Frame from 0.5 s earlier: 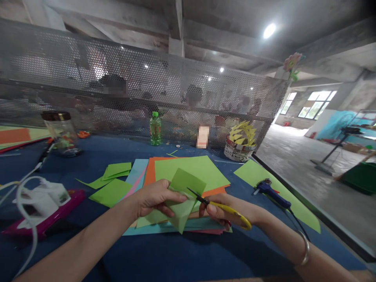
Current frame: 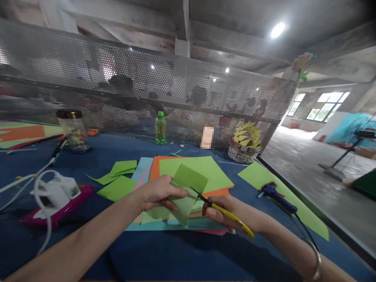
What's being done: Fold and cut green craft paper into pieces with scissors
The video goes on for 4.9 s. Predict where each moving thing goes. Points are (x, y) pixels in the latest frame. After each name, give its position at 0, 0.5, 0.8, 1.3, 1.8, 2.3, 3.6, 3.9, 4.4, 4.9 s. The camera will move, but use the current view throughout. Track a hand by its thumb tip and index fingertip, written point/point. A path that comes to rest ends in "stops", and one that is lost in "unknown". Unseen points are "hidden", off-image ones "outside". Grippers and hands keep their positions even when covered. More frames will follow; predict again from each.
yellow and red handled scissors: (220, 210) (227, 189) (215, 192) (222, 185) (219, 188) (219, 188) (206, 202) (204, 202) (201, 202) (201, 202)
pale green paper template: (184, 205) (186, 201) (182, 209) (185, 183) (183, 180) (181, 181) (168, 172) stops
folded green paper: (190, 180) (194, 174) (193, 182) (201, 172) (199, 171) (199, 171) (188, 163) stops
left hand: (192, 193)/(190, 189) (194, 190)/(194, 185) (194, 198)/(194, 194) (182, 183)/(181, 183) (193, 180)/(192, 175) (194, 182)/(191, 178) (183, 172)/(178, 167) stops
right hand: (208, 212)/(208, 220) (205, 190)/(216, 178) (194, 198)/(204, 182) (201, 182)/(214, 174) (198, 183)/(212, 176) (197, 185)/(211, 178) (192, 195)/(197, 211) (189, 197)/(198, 210) stops

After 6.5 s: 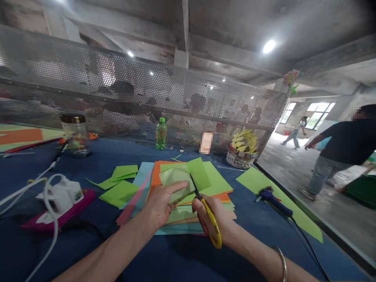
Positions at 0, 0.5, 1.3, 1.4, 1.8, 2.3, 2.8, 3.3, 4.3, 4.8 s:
yellow and red handled scissors: (204, 208) (205, 207) (204, 210) (203, 210) (202, 213) (203, 214) (202, 216) (204, 214) stops
pale green paper template: (176, 180) (178, 182) (178, 186) (178, 186) (180, 188) (181, 190) (179, 201) (176, 201) (177, 207) (177, 208)
folded green paper: (197, 172) (198, 174) (199, 174) (199, 174) (198, 174) (200, 176) (199, 178) (198, 181) (198, 184) (198, 184)
left hand: (189, 183)/(187, 178) (190, 185)/(188, 181) (192, 187)/(190, 183) (193, 188)/(190, 185) (194, 190)/(191, 187) (195, 190)/(194, 188) (192, 180)/(187, 182) (190, 183)/(187, 184) (190, 189)/(190, 189) (191, 189)/(191, 190)
right hand: (192, 199)/(199, 216) (192, 198)/(199, 214) (190, 199)/(195, 213) (189, 201)/(194, 210) (189, 199)/(192, 211) (188, 201)/(191, 211) (187, 205)/(192, 214) (188, 205)/(195, 218) (190, 206)/(200, 218) (189, 209)/(199, 220)

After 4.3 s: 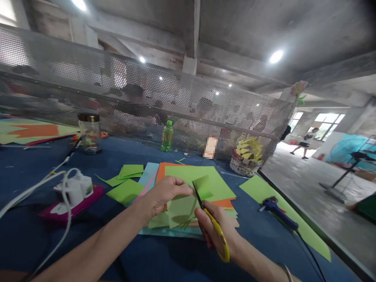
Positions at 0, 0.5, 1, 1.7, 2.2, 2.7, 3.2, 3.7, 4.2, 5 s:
yellow and red handled scissors: (210, 219) (210, 220) (209, 221) (209, 221) (209, 223) (208, 222) (215, 218) (236, 206) (223, 164) (208, 164)
pale green paper template: (182, 209) (182, 209) (182, 211) (182, 213) (182, 215) (182, 215) (181, 212) (174, 207) (179, 212) (179, 210)
folded green paper: (203, 187) (203, 188) (203, 189) (203, 191) (202, 192) (202, 192) (203, 209) (224, 205) (215, 164) (189, 160)
left hand: (196, 192)/(195, 192) (196, 192)/(196, 193) (196, 193)/(196, 193) (197, 196)/(196, 196) (198, 197)/(196, 197) (197, 198)/(195, 197) (194, 194)/(191, 194) (187, 189)/(185, 191) (191, 193)/(186, 195) (190, 190)/(188, 192)
right hand: (195, 209)/(203, 222) (194, 212)/(203, 224) (194, 212)/(203, 224) (196, 212)/(203, 225) (195, 212)/(204, 225) (197, 211)/(201, 225) (202, 203)/(207, 220) (227, 206)/(233, 211) (214, 163)/(214, 162) (202, 166)/(204, 165)

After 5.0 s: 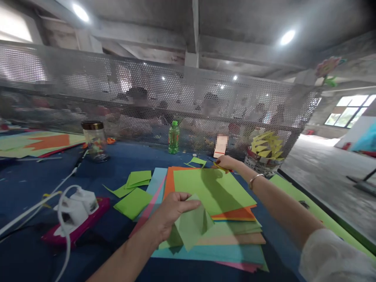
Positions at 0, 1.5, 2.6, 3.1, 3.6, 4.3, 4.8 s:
yellow and red handled scissors: (221, 166) (242, 215) (243, 222) (245, 223) (246, 224) (249, 219) (247, 220)
pale green paper template: (193, 225) (140, 219) (143, 209) (148, 208) stops
green paper scrap with thin tail: (120, 191) hidden hidden (123, 192) (139, 160) (197, 159) (197, 163)
left hand: (204, 203)/(202, 203) (143, 199)/(137, 189) (136, 189)/(133, 182) (128, 189)/(124, 183) (139, 160)/(135, 154) (197, 157)/(194, 153) (162, 181)/(158, 181)
right hand: (214, 168)/(216, 167) (247, 217)/(240, 208) (251, 224)/(240, 213) (252, 225)/(241, 214) (255, 226)/(242, 214) (258, 223)/(243, 212) (253, 223)/(243, 211)

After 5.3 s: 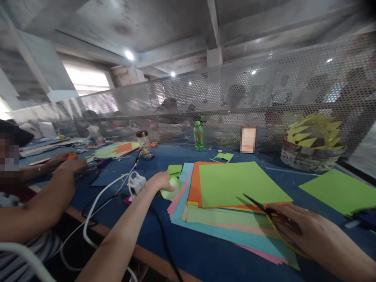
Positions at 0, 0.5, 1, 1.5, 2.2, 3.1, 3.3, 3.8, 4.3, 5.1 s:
yellow and red handled scissors: (272, 216) (273, 217) (272, 217) (270, 213) (270, 214) (261, 229) stops
pale green paper template: (171, 189) (172, 178) (172, 175) stops
green cut paper piece: (176, 183) (174, 168) (176, 170) (163, 175) stops
left hand: (171, 183)/(170, 178) (171, 173)/(169, 169) (180, 168)/(178, 162) (220, 209)/(223, 194) (216, 204)/(220, 194) (216, 196)/(215, 205) (215, 195)/(216, 203) (211, 209)/(216, 197) (205, 199)/(213, 189) (202, 213)/(212, 196)
right hand: (280, 221)/(268, 207) (280, 221)/(267, 207) (280, 222)/(267, 206) (280, 218)/(267, 205) (281, 222)/(263, 204) (275, 235)/(255, 219) (276, 235)/(254, 219) (277, 237)/(253, 219) (274, 236)/(253, 219) (272, 234)/(253, 219)

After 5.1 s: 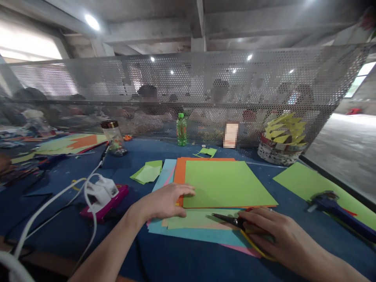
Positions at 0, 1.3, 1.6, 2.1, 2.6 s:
left hand: (186, 217)/(197, 196) (190, 195)/(187, 198) (191, 195)/(188, 197) (190, 199)/(190, 199) (193, 192)/(193, 195)
right hand: (255, 229)/(238, 216) (255, 219)/(242, 210) (255, 209)/(248, 197) (259, 206)/(248, 203) (249, 236)/(242, 230)

